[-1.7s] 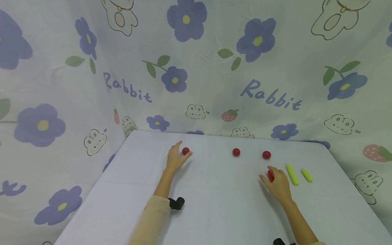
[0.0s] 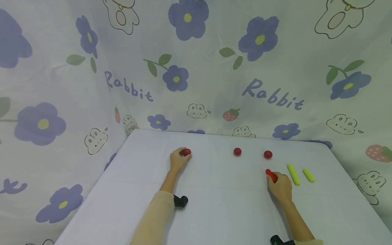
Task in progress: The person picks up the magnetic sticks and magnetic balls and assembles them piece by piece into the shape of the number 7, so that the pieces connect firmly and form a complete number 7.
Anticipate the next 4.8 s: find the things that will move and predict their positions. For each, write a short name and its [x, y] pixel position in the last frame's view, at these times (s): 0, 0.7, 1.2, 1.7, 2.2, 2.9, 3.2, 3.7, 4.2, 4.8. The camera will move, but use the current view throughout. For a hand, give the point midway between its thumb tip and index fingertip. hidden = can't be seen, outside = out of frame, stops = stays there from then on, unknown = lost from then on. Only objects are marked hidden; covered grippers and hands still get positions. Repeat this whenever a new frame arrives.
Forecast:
red magnetic ball: [187, 152] [193, 156] [198, 159] [204, 162] [208, 162] stops
red magnetic stick: [271, 176] [257, 171] [245, 167] [234, 164] [228, 163] [225, 164] [223, 165] [222, 164] stops
left hand: [185, 152] [191, 157] [196, 161] [202, 163] [206, 164] stops
right hand: [270, 177] [253, 172] [241, 168] [230, 166] [224, 166] [220, 167] stops

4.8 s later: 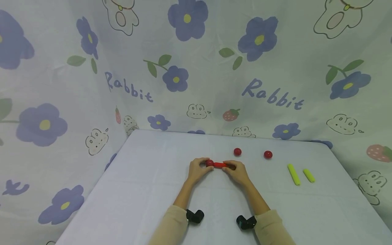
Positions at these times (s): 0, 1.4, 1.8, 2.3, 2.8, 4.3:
red magnetic ball: [237, 152] [237, 152] [237, 152] [237, 152] [238, 152] [235, 163]
right hand: [221, 167] [234, 158] [238, 153] [236, 151] [234, 152] [230, 164]

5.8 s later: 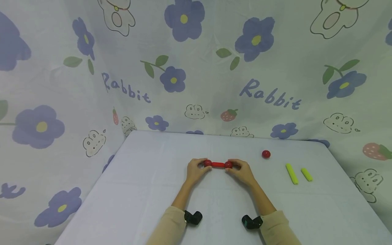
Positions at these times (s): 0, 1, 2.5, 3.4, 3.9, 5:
right hand: [224, 167] [224, 165] [233, 162] [271, 165] [292, 167] [293, 175]

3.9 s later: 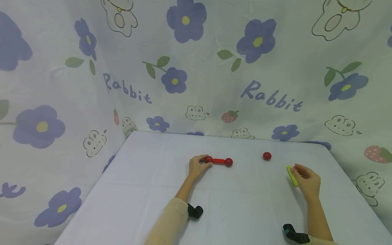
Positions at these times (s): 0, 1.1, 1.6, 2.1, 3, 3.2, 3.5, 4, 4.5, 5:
long yellow magnetic stick: [292, 176] [293, 176] [293, 175] [292, 174] [285, 175] [284, 176] [280, 176] [272, 174] [260, 174] [248, 174]
right hand: [293, 169] [295, 177] [293, 178] [295, 176] [284, 175] [282, 176] [277, 175] [270, 175] [259, 174] [247, 174]

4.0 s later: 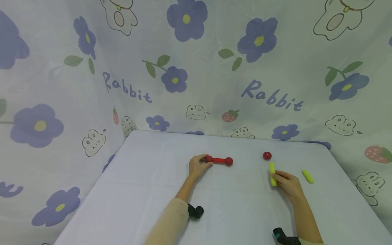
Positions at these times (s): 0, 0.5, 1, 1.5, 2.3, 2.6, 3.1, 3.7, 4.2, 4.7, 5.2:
long yellow magnetic stick: [273, 174] [260, 174] [248, 174] [240, 173] [230, 173] [229, 173] stops
right hand: [270, 175] [260, 174] [247, 173] [238, 173] [228, 172] [226, 172] stops

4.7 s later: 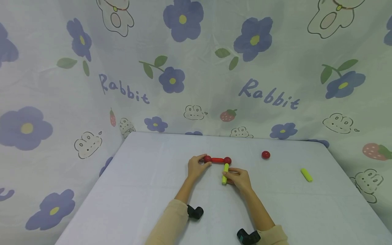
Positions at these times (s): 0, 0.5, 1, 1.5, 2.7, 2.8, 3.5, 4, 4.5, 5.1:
left hand: [206, 160] [206, 160] [205, 159] [205, 160] [202, 159] [201, 159] [211, 169] [217, 170] [217, 170] [220, 171]

